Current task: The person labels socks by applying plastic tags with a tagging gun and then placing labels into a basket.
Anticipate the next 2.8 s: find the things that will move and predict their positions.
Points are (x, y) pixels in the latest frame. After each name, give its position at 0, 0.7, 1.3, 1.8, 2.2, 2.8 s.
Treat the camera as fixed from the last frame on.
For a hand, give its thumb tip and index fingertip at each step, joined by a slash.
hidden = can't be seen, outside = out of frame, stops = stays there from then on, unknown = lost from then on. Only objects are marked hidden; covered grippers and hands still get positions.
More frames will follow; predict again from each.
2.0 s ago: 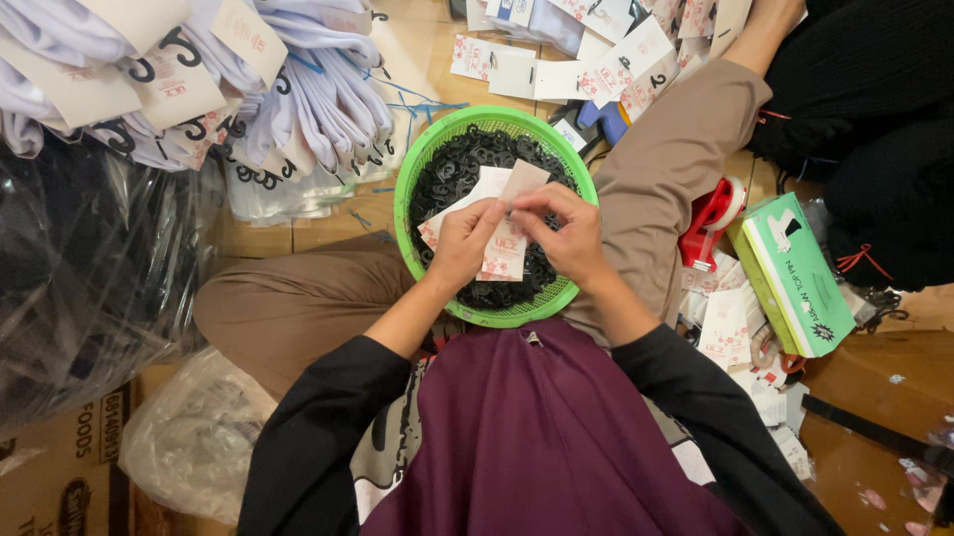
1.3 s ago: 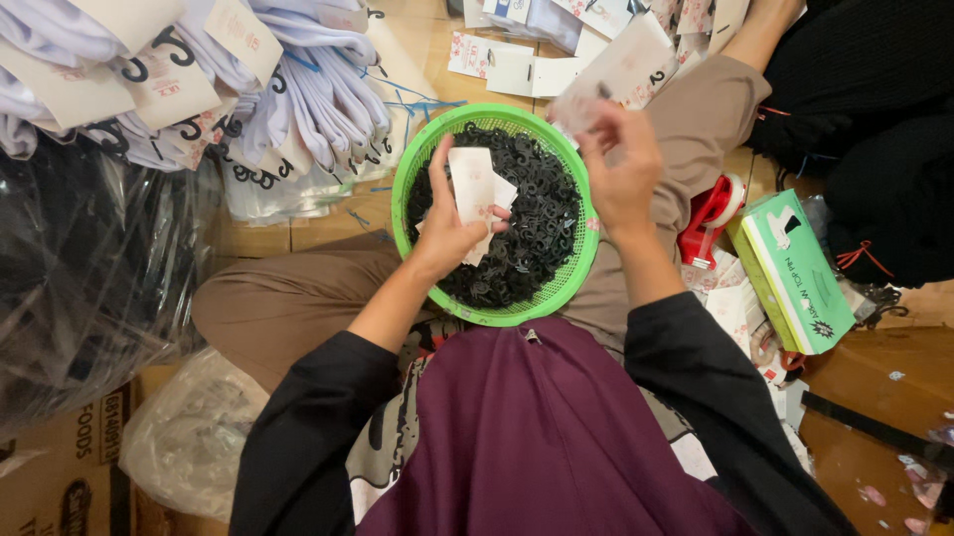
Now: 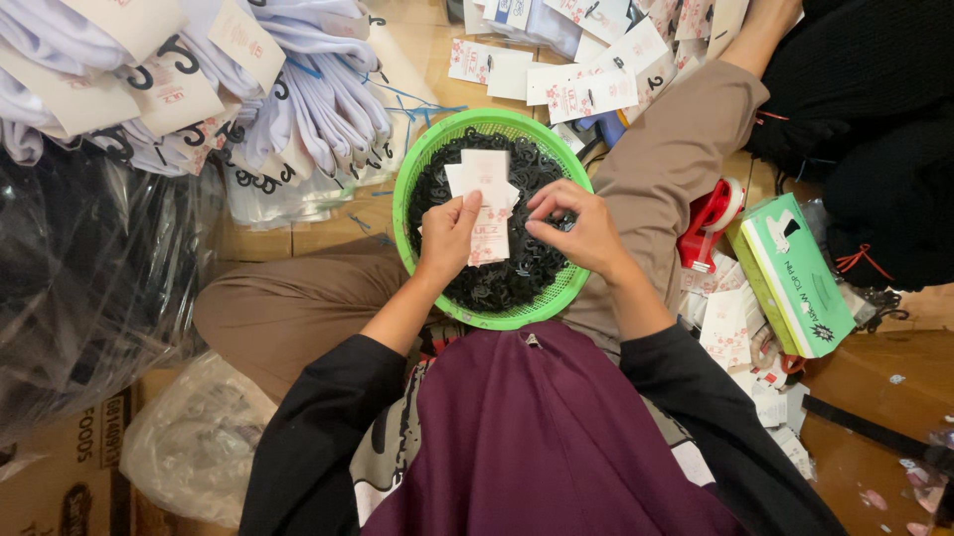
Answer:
white floral label card: (486, 204) (506, 221) (590, 93) stops
white floral label card: hidden hidden (498, 198) (496, 201) (514, 212) (545, 157)
white floral label card: hidden (444, 221) (434, 227) (438, 225) (463, 213) (484, 224)
left hand: (481, 196)/(484, 217) (505, 206)/(504, 226) (500, 214)/(494, 213) (486, 215)/(483, 213) (501, 226)/(508, 214) (490, 202)/(494, 173)
right hand: (528, 222)/(531, 213) (511, 220)/(514, 218) (533, 209)/(531, 195) (535, 205)/(535, 198) (514, 216)/(521, 211) (542, 161)/(566, 144)

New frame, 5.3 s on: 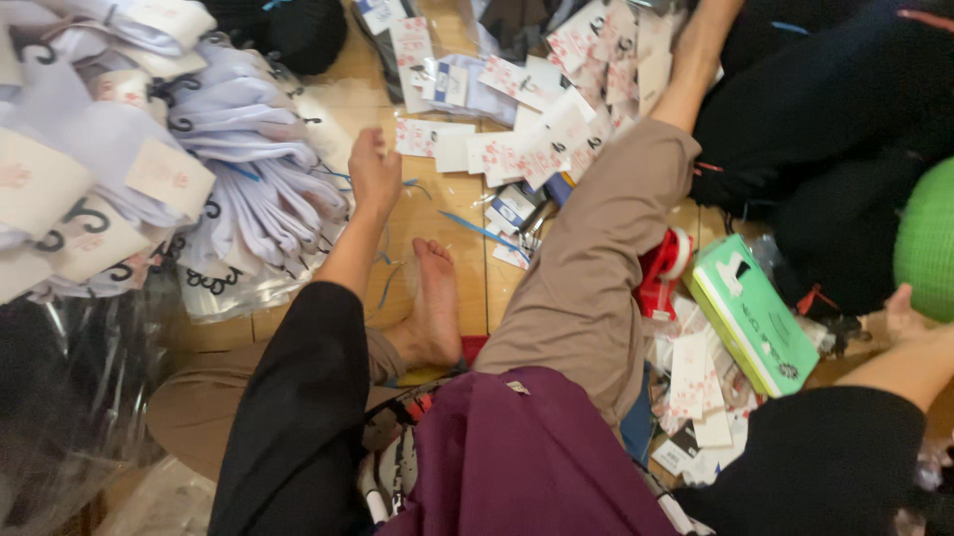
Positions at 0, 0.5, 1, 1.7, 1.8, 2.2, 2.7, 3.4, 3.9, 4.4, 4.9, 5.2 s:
green basket of black hooks: hidden hidden (902, 170) (874, 191) stops
blue tagging gun: (558, 189) (558, 189) (558, 189) (535, 170) (532, 172) (586, 166) (472, 159) (575, 146) (454, 254) (447, 295) (448, 282) (445, 286)
bundle of black socks: (283, 27) (283, 27) (284, 5) (436, 124) (431, 219) (387, 308) (399, 309) (398, 310) (374, 331) (386, 321) (379, 327) (366, 339)
white floral label card: hidden hidden hidden hidden hidden hidden hidden (573, 85) (413, 266) (389, 247) (399, 255) (397, 254)
left hand: (391, 152)/(383, 132) (348, 68)/outside (315, 73)/(319, 48) (352, 230)/(352, 209) (362, 294)/(362, 282) (331, 380)/(339, 370) (392, 273)/(381, 257) (441, 251)/(427, 211) (409, 281)/(395, 248) (380, 252)/(377, 253) (392, 277)/(382, 250) (398, 284)/(382, 240)

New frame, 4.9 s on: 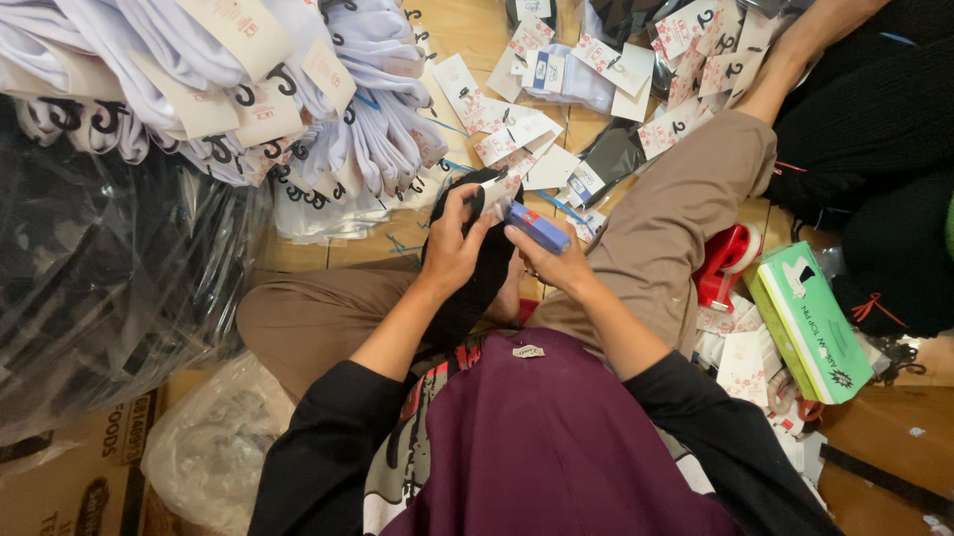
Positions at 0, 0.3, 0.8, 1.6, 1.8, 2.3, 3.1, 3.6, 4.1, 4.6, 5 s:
blue tagging gun: (537, 229) (537, 230) (547, 231) (524, 239) (521, 236) (531, 233) (659, 120) (661, 111) (688, 132) (684, 168) (552, 209)
bundle of black socks: (471, 256) (469, 258) (472, 256) (468, 257) (468, 258) (469, 253) (467, 252) (474, 248) (478, 250) (473, 231) (474, 226)
white floral label card: (498, 195) (506, 187) (477, 186) (485, 185) (483, 188) (491, 184) (489, 265) (522, 248) (530, 256) (518, 317) hidden
white floral label card: hidden hidden hidden hidden hidden hidden hidden hidden (642, 138) (599, 181) (505, 221)
left hand: (487, 215)/(483, 188) (499, 216)/(496, 170) (470, 201)/(463, 190) (472, 204)/(471, 197) (473, 209)/(473, 203) (495, 210)/(504, 195) (480, 210)/(458, 215) (479, 216)/(485, 205) (508, 218)/(500, 198) (476, 256)/(492, 233) (499, 220)/(511, 201)
right hand: (506, 230)/(520, 245) (499, 233)/(509, 240) (508, 232)/(515, 250) (494, 236)/(495, 247) (488, 233)/(494, 246) (497, 233)/(506, 253) (651, 134)/(668, 127) (659, 140)/(677, 112) (647, 133)/(659, 120) (596, 177)/(602, 167) (501, 223)/(519, 194)

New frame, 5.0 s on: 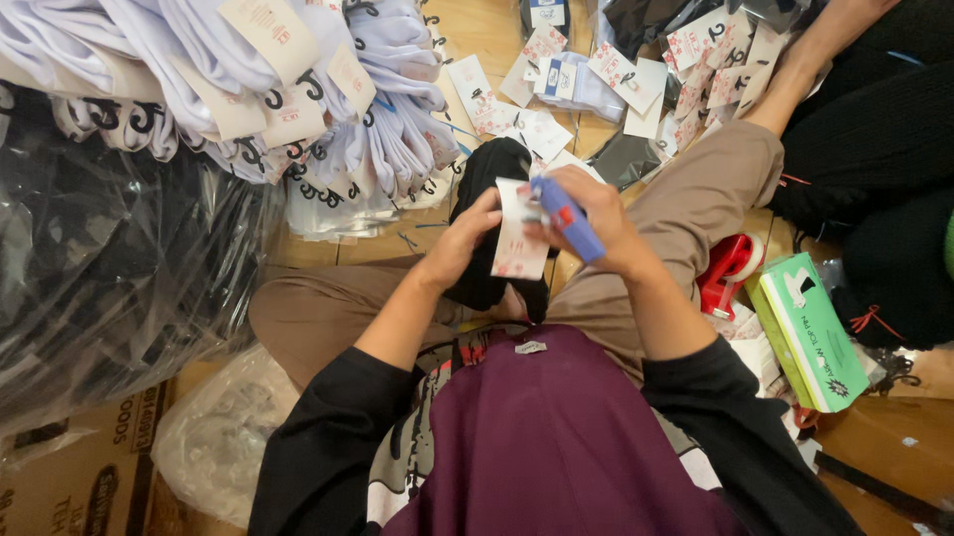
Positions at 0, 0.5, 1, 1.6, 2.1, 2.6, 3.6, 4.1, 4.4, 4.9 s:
blue tagging gun: (566, 217) (586, 206) (545, 230) (544, 231) (539, 232) (548, 222) (499, 328) (576, 158) (615, 186) (595, 165)
bundle of black socks: (489, 231) (499, 230) (497, 230) (499, 227) (501, 223) (505, 217) (467, 216) (473, 231) (491, 240) (507, 273)
white floral label card: (520, 228) (512, 185) (494, 177) (503, 180) (514, 181) (513, 164) (445, 286) (431, 324) hidden hidden
left hand: (513, 225)/(525, 208) (497, 198)/(495, 194) (487, 191)/(484, 181) (493, 203)/(493, 193) (493, 205)/(493, 199) (511, 201)/(525, 187) (478, 185)/(449, 176) (481, 224)/(480, 199) (480, 218)/(481, 224) (520, 239)/(509, 233)
right hand: (517, 230)/(535, 202) (540, 207)/(560, 203) (514, 233)/(530, 243) (515, 233)/(525, 245) (508, 229)/(522, 238) (515, 220)/(521, 239) (474, 332)/(472, 316) (561, 173)/(582, 159) (620, 164)/(623, 173) (590, 180)/(596, 166)

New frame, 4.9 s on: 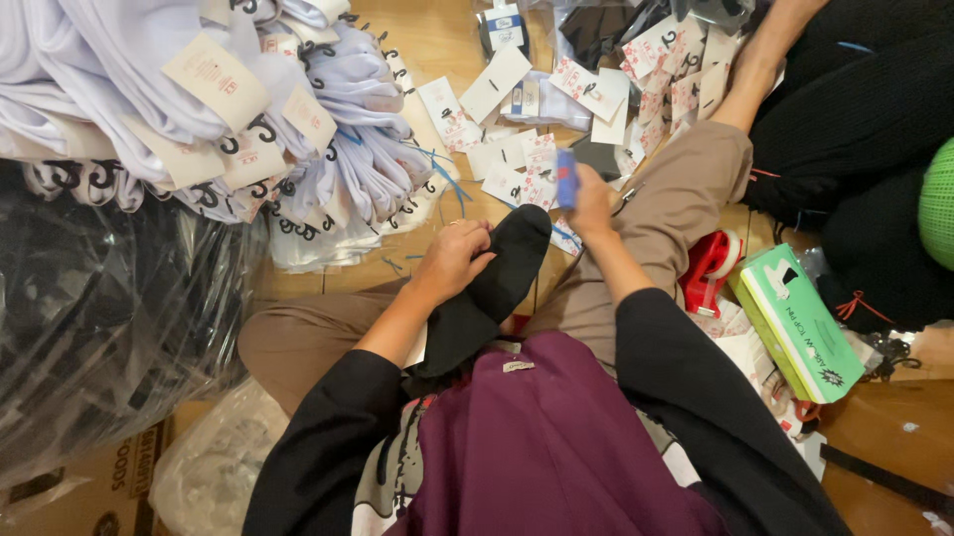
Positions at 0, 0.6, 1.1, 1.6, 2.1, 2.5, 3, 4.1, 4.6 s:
blue tagging gun: (566, 179) (671, 154) (586, 213) (560, 248) (530, 254) (530, 248) (539, 255) (560, 236) (542, 267)
bundle of black socks: (484, 290) (485, 275) (483, 277) (464, 262) (455, 252) (455, 251) (444, 251) (486, 297) (501, 285)
white floral label card: (522, 186) (621, 152) (533, 234) (508, 207) (503, 203) (505, 207) (500, 210) (524, 206) (513, 232)
left hand: (495, 257)/(483, 251) (533, 235)/(536, 218) (524, 236)/(522, 209) (496, 218)/(496, 214) (493, 228)/(495, 219) (491, 232)/(492, 212) (493, 232)/(495, 203) (494, 266)/(488, 249) (503, 251)/(497, 220)
right hand: (563, 193)/(567, 179) (629, 171)/(633, 154) (542, 233)/(552, 210) (532, 253)/(548, 252) (507, 258)/(518, 266) (506, 249)/(519, 264) (520, 234)/(515, 270) (544, 259)/(549, 242) (523, 281)/(543, 277)

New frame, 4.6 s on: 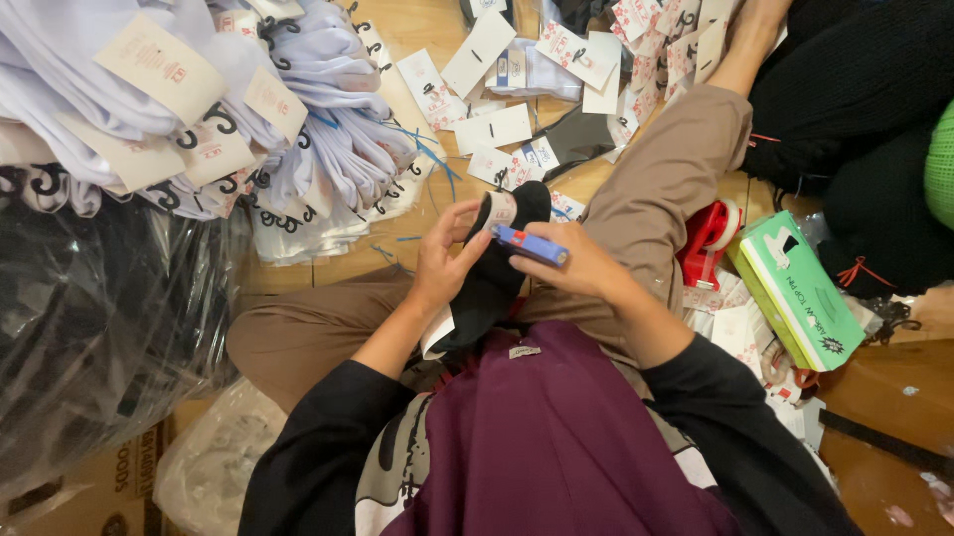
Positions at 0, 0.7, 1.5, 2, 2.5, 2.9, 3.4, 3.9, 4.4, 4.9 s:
blue tagging gun: (531, 247) (521, 258) (492, 169) (693, 138) (596, 214) (600, 204) (616, 199) (559, 240) stops
bundle of black socks: (489, 268) (483, 268) (494, 277) (510, 271) (507, 272) (506, 281) (509, 280) (504, 276) (508, 278) (509, 281)
white floral label card: (499, 211) (498, 218) (449, 346) (481, 330) (472, 321) (475, 323) (484, 335) (479, 331) (484, 333) (488, 332)
white floral label card: (492, 128) (492, 128) (492, 128) (634, 137) (562, 194) (557, 211) (548, 212) (520, 190) (526, 193) (532, 189)
left hand: (489, 233)/(482, 199) (499, 221)/(491, 223) (494, 259)/(493, 232) (531, 246)/(525, 205) (540, 205)/(544, 203) (534, 223)/(533, 197) (526, 223)/(523, 212) (508, 206)/(505, 196) (510, 210)/(506, 195) (524, 223)/(526, 198)
right hand: (512, 262)/(533, 258) (510, 273)/(523, 255) (513, 185)/(496, 165) (642, 141)/(659, 130) (554, 220)/(570, 190) (553, 213)/(571, 196) (566, 200)/(582, 190) (531, 246)/(540, 255) (532, 246)/(541, 260) (521, 242)/(536, 259)

